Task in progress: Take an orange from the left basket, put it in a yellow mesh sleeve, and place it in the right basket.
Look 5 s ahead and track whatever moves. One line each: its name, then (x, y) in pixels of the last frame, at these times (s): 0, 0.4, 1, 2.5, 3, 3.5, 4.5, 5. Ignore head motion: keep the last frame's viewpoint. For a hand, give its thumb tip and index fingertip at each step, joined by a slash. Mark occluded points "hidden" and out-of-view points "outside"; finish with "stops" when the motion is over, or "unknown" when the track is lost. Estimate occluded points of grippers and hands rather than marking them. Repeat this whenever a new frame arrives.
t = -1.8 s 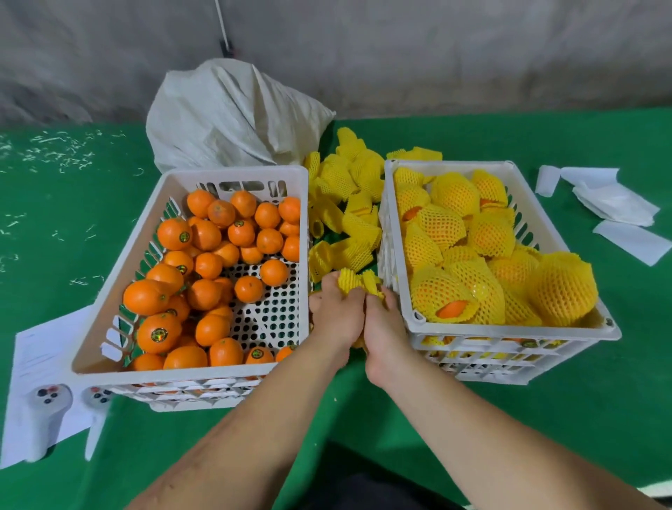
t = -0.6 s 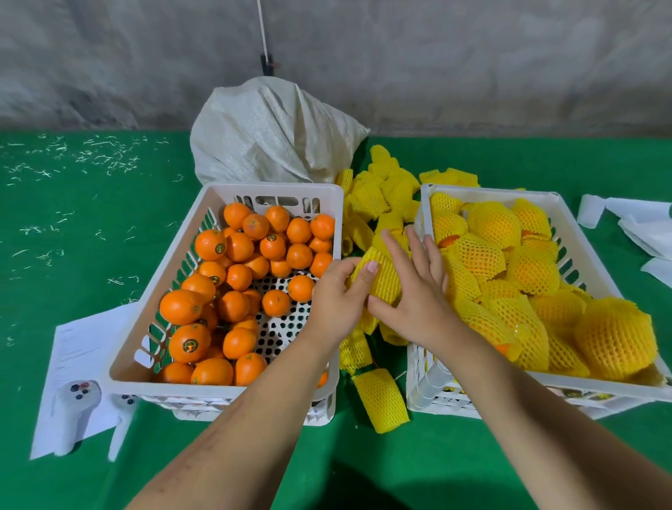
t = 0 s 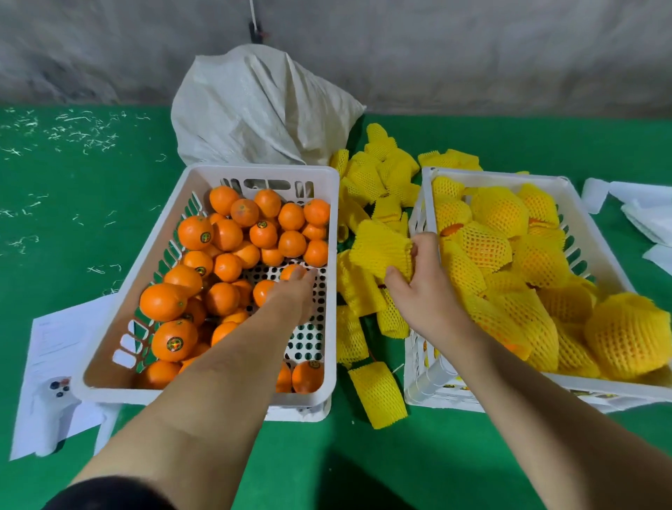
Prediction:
orange: (292, 276) (302, 294) (370, 279) (364, 268) (366, 267) (367, 266) (378, 262) (503, 206)
yellow mesh sleeve: (382, 249) (379, 256) (400, 244) (373, 239) (364, 250) (368, 252) (379, 259) (500, 203)
left hand: (310, 302)/(315, 265) (298, 305)/(310, 267) (372, 280)/(364, 258) (371, 284)/(347, 231) (386, 269)/(343, 233) (380, 267)/(347, 238) (375, 280)/(349, 242) (377, 278)/(357, 239)
right hand: (389, 266)/(405, 252) (385, 267)/(395, 230) (393, 259)/(407, 223) (386, 264)/(385, 254) (386, 264)/(384, 243) (395, 263)/(388, 245) (397, 248)/(392, 233) (470, 215)/(511, 164)

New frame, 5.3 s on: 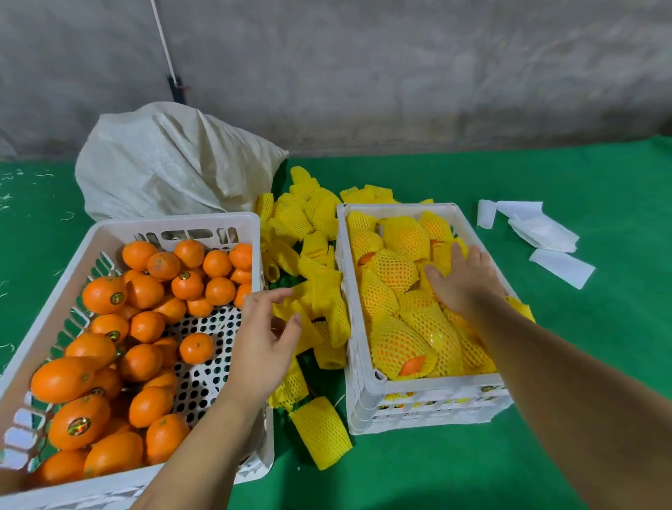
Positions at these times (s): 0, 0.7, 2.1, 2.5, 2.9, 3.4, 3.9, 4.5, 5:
orange: (197, 348) (197, 348) (308, 311) (277, 305) (263, 301) (275, 305) (285, 294) (303, 297) (324, 282)
yellow mesh sleeve: hidden hidden (309, 268) (305, 280) (278, 277) (283, 285) (288, 282) (303, 292) (321, 278)
left hand: (295, 313)/(293, 291) (247, 301)/(247, 287) (314, 306)/(319, 290) (301, 305)/(278, 285) (286, 301)/(256, 268) (295, 310)/(259, 288) (292, 298)/(272, 289) (303, 319)/(279, 278) (311, 321)/(313, 314)
right hand: (430, 266)/(458, 245) (316, 339)/(317, 316) (317, 282)/(316, 280) (310, 296)/(304, 283) (304, 305)/(292, 290) (313, 314)/(306, 303) (306, 311)/(307, 282) (282, 311)/(315, 256) (309, 292)/(341, 249)

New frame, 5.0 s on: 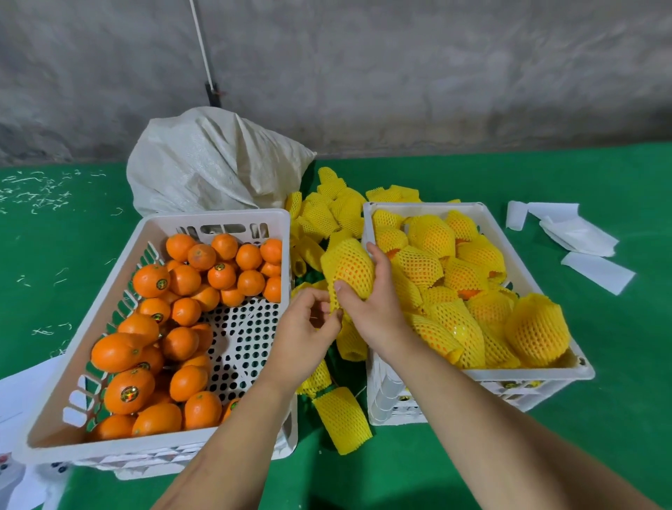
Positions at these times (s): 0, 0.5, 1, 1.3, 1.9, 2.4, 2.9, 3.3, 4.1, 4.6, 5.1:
orange: (351, 272) (449, 269) stops
yellow mesh sleeve: (348, 269) (448, 264) stops
orange: (203, 410) (203, 410) (203, 410) (203, 410) hidden hidden hidden (246, 304) (321, 320) (313, 320) (313, 301)
yellow mesh sleeve: (315, 379) (315, 379) (315, 379) (315, 379) (308, 357) (306, 330) (334, 312) (336, 328) (332, 299) (309, 291) (318, 293)
left hand: (337, 310)/(339, 303) (334, 304)/(342, 298) (331, 303)/(338, 298) (302, 293)/(305, 282) (267, 432)/(271, 400) (270, 421)/(276, 391) (269, 406)/(267, 386) (259, 297)/(253, 302) (342, 326)/(316, 298) (305, 309)/(299, 297) (313, 314)/(296, 287)
right hand: (336, 281)/(367, 243) (427, 290)/(460, 247) (428, 282)/(453, 234) (327, 315)/(324, 284) (321, 387)/(314, 360) (314, 337)/(316, 319) (354, 300)/(351, 279) (349, 309)/(351, 298) (357, 301)/(351, 285) (336, 320)/(332, 299) (337, 330)/(338, 321)

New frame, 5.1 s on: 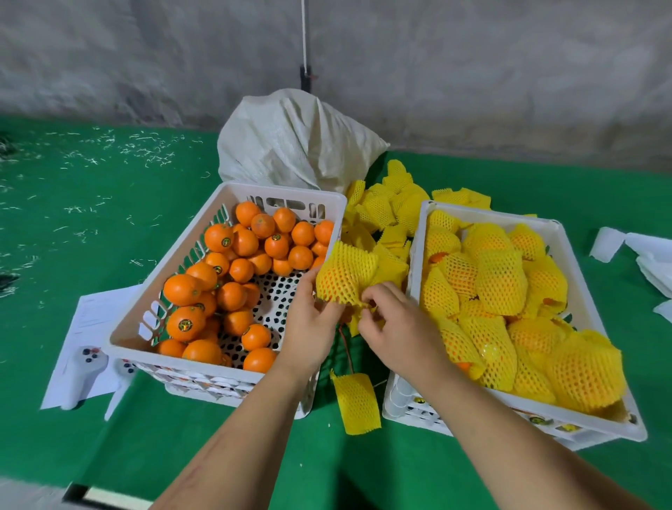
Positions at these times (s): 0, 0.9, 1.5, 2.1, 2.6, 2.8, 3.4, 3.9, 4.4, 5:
orange: (344, 282) (365, 288) (379, 284) (428, 272) (485, 289) (506, 295) (563, 311) stops
yellow mesh sleeve: (346, 273) (358, 277) (363, 271) (416, 259) (553, 305) stops
orange: (260, 361) (260, 361) (260, 361) (260, 361) (260, 361) (260, 361) (260, 361) (260, 361) (260, 361) (334, 290)
yellow mesh sleeve: hidden hidden (344, 283) (344, 283) (344, 283) (344, 283) (344, 283) (336, 290) (334, 275) (349, 270)
left hand: (343, 295)/(333, 266) (362, 319)/(352, 269) (349, 310)/(357, 287) (378, 329)/(377, 299) (372, 328)/(379, 317) (370, 324)/(378, 316) (300, 293)/(305, 286) (261, 371)/(274, 329) (275, 338)/(265, 312) (358, 299)/(349, 274)
right hand: (362, 314)/(365, 307) (357, 295)/(390, 254) (364, 289)/(402, 249) (398, 284)/(446, 245) (522, 316)/(560, 284) (519, 317)/(561, 286) (359, 347)/(360, 324) (348, 323)/(359, 329) (346, 285)/(338, 279) (366, 281)/(364, 272)

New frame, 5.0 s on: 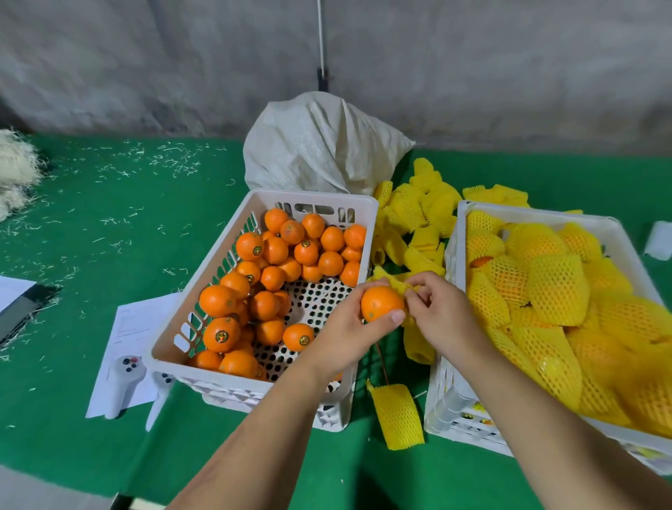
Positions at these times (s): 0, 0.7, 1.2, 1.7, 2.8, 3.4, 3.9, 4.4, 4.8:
orange: (382, 305) (376, 303) (386, 303) (386, 290) (396, 302) (379, 293) (376, 287) (408, 284) (408, 279)
yellow mesh sleeve: (391, 281) (391, 277) (407, 271) (380, 264) (394, 282) (375, 281) (374, 280) (404, 278) (404, 275)
left hand: (403, 312)/(390, 284) (393, 303)/(364, 268) (398, 310)/(369, 265) (392, 285)/(371, 269) (411, 314)/(384, 287) (394, 300)/(355, 270) (382, 302)/(352, 269) (383, 313)/(374, 278) (407, 307)/(382, 268)
right hand: (407, 291)/(405, 281) (400, 293)/(396, 289) (404, 294)/(398, 286) (400, 300)/(391, 266) (420, 294)/(416, 290) (390, 309)/(392, 273) (403, 301)/(399, 294) (390, 296)/(416, 247) (405, 284)/(433, 244)

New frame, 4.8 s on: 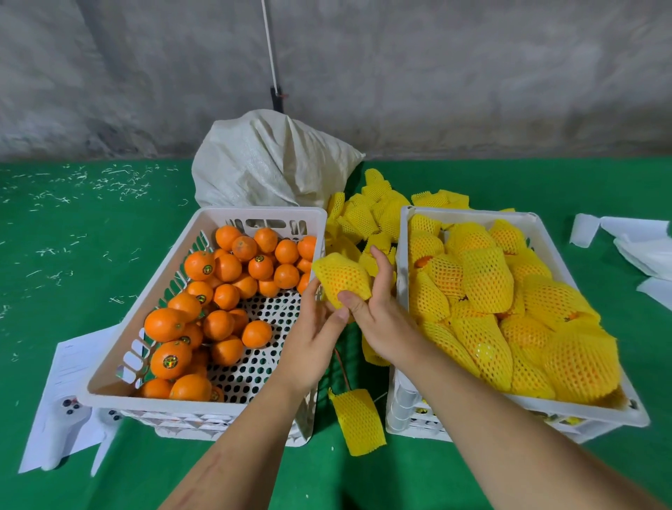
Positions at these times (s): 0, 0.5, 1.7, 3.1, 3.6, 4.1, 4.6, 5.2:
orange: (345, 282) (351, 271) (445, 225) stops
yellow mesh sleeve: (342, 279) (348, 269) (445, 223) stops
orange: (257, 334) (257, 334) (257, 334) (296, 296) (335, 338) (307, 313) (298, 306) (315, 296)
yellow mesh sleeve: hidden hidden (341, 291) (338, 292) (332, 295) (324, 292) (312, 290) (319, 291)
left hand: (349, 309)/(327, 275) (360, 312)/(341, 278) (332, 302)/(340, 294) (308, 284)/(305, 293) (344, 341)/(345, 312) (324, 311)/(295, 285) (316, 307)/(295, 300) (329, 306)/(305, 295)
right hand: (344, 287)/(369, 247) (366, 275)/(370, 247) (354, 273)/(356, 262) (350, 294)/(353, 284) (341, 299)/(339, 293) (335, 311)/(328, 291) (327, 322)/(322, 309) (341, 307)/(338, 297)

